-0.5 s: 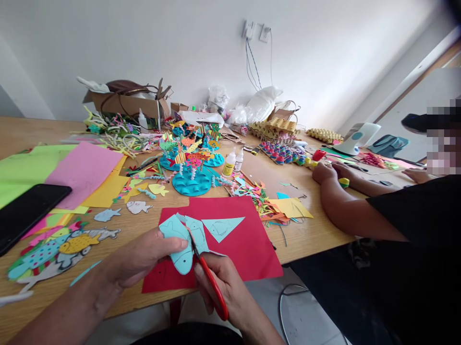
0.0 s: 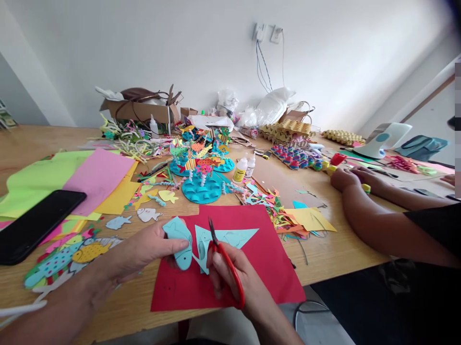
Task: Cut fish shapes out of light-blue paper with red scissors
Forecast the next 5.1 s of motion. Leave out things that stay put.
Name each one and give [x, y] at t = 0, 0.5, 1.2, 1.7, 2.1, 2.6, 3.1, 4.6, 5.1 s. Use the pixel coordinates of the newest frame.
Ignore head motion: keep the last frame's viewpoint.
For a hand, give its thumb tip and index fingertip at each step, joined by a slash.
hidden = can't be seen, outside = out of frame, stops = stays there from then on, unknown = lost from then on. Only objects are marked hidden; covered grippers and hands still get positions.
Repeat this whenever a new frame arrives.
red-handled scissors: [224, 259] [220, 219] [230, 217] [238, 224] [231, 233] [226, 288] [223, 286] stops
light-blue paper fish: [180, 241] [194, 235] [198, 223] [205, 227] [196, 228] [190, 226] [189, 229] [196, 230] [198, 230]
left hand: [193, 242]/[188, 252] [202, 240]/[205, 244] [207, 234]/[199, 246] [213, 234]/[207, 243] [201, 236]/[195, 246] [196, 238]/[193, 243] [200, 242]/[199, 241] [201, 241]/[203, 245] [202, 244]/[201, 255]
right hand: [210, 251]/[212, 270] [204, 233]/[211, 225] [210, 224]/[218, 217] [218, 234]/[226, 228] [212, 236]/[218, 236] [213, 283]/[232, 306] [207, 285]/[229, 305] [208, 277]/[233, 300] [211, 282]/[232, 301]

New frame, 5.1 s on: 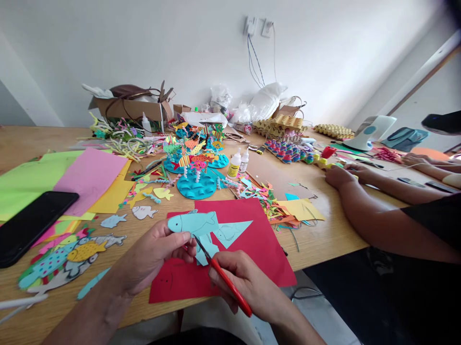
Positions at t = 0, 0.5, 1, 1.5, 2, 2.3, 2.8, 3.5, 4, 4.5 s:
light-blue paper fish: [192, 223] [194, 223] [196, 227] [197, 228] [196, 229] [197, 231] [201, 234] [201, 235] [204, 228] [201, 234]
left hand: [196, 236]/[195, 246] [197, 237]/[198, 248] [198, 240]/[195, 244] [198, 241]/[195, 247] [197, 236]/[196, 245] [199, 241]/[197, 248] [202, 243]/[197, 250] [202, 235]/[199, 244] [202, 228]/[196, 234] [212, 241]/[207, 240]
right hand: [207, 271]/[227, 287] [204, 270]/[227, 291] [207, 274]/[227, 292] [208, 276]/[227, 293] [207, 274]/[230, 292] [210, 279]/[226, 298] [210, 276]/[229, 300] [209, 274]/[234, 296] [211, 270]/[220, 293] [216, 266]/[202, 288]

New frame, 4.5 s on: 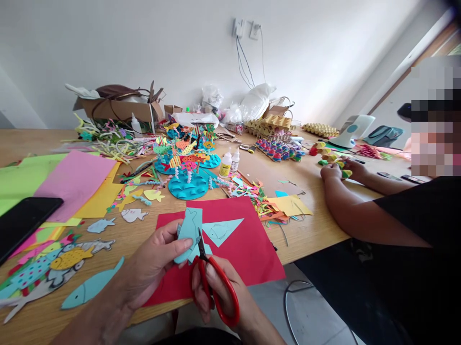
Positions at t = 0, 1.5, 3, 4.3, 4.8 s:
left hand: [200, 240]/[196, 239] [199, 232]/[198, 244] [197, 234]/[191, 249] stops
right hand: [205, 265]/[192, 287] [204, 259]/[195, 286] [201, 261]/[202, 288] [198, 264]/[200, 286] [197, 263]/[204, 289]

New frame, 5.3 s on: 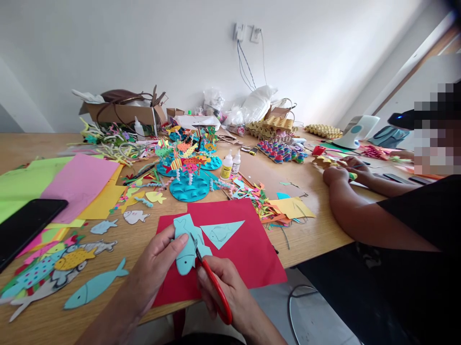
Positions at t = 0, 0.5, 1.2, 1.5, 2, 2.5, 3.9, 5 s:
red-handled scissors: [209, 273] [209, 275] [208, 276] [208, 275] [208, 276] [207, 276] [206, 277] [212, 300]
light-blue paper fish: [186, 243] [185, 248] [185, 249] [185, 252] [183, 254] [181, 253] [181, 257] [198, 260]
left hand: [191, 235]/[189, 248] [193, 236]/[193, 247] [195, 239]/[190, 250] [196, 240]/[193, 251] [194, 241]/[192, 253] [192, 237]/[194, 244] [188, 231]/[181, 248] [196, 242]/[189, 259]
right hand: [194, 264]/[204, 290] [195, 267]/[205, 292] [195, 268]/[207, 295] [193, 268]/[205, 293] [195, 268]/[211, 294] [193, 269]/[209, 293] [192, 271]/[205, 298] [197, 267]/[184, 291]

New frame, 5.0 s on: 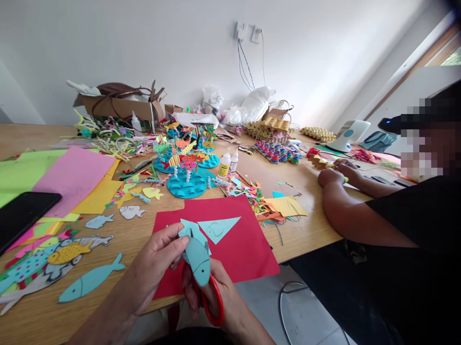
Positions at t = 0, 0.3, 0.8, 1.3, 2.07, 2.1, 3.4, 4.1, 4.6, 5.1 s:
red-handled scissors: [209, 292] [211, 291] [212, 290] [213, 292] [212, 294] [212, 295] [209, 285] [206, 280] stops
light-blue paper fish: [196, 254] [200, 253] [202, 252] [202, 253] [198, 257] [198, 257] [185, 275] [180, 281] [174, 287] [165, 291]
left hand: [194, 236]/[187, 253] [194, 235]/[188, 253] [198, 234]/[194, 251] [197, 235]/[194, 252] [192, 237]/[186, 254] [192, 237]/[187, 254] [187, 248]/[181, 260] [189, 251]/[179, 262] [187, 257]/[173, 269] [182, 261]/[160, 261]
right hand: [195, 261]/[181, 284] [196, 260]/[187, 286] [195, 262]/[188, 280] [195, 263]/[192, 286] [196, 264]/[198, 299] [197, 265]/[198, 298] [192, 263]/[199, 301] [193, 271]/[203, 299] [194, 277]/[207, 300] [194, 280]/[218, 298]

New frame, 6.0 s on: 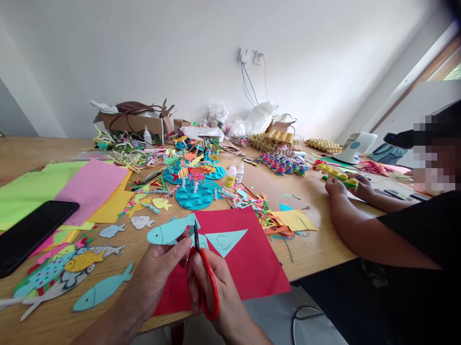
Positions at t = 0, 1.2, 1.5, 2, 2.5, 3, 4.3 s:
red-handled scissors: [204, 265] [196, 280] [198, 277] [201, 279] [202, 280] [204, 281] [206, 280]
light-blue paper fish: [171, 231] [160, 240] [165, 241] [167, 240] [169, 238] [170, 241] [175, 238]
left hand: [193, 239]/[188, 241] [182, 236]/[173, 258] [185, 238]/[178, 259] [187, 239]/[177, 259] [187, 240]/[175, 261] [187, 242]/[176, 266] [197, 242]/[183, 262]
right hand: [194, 251]/[192, 281] [185, 267]/[183, 296] [186, 266]/[191, 292] [189, 265]/[197, 294] [189, 269]/[203, 297] [191, 267]/[200, 293] [195, 273]/[207, 294]

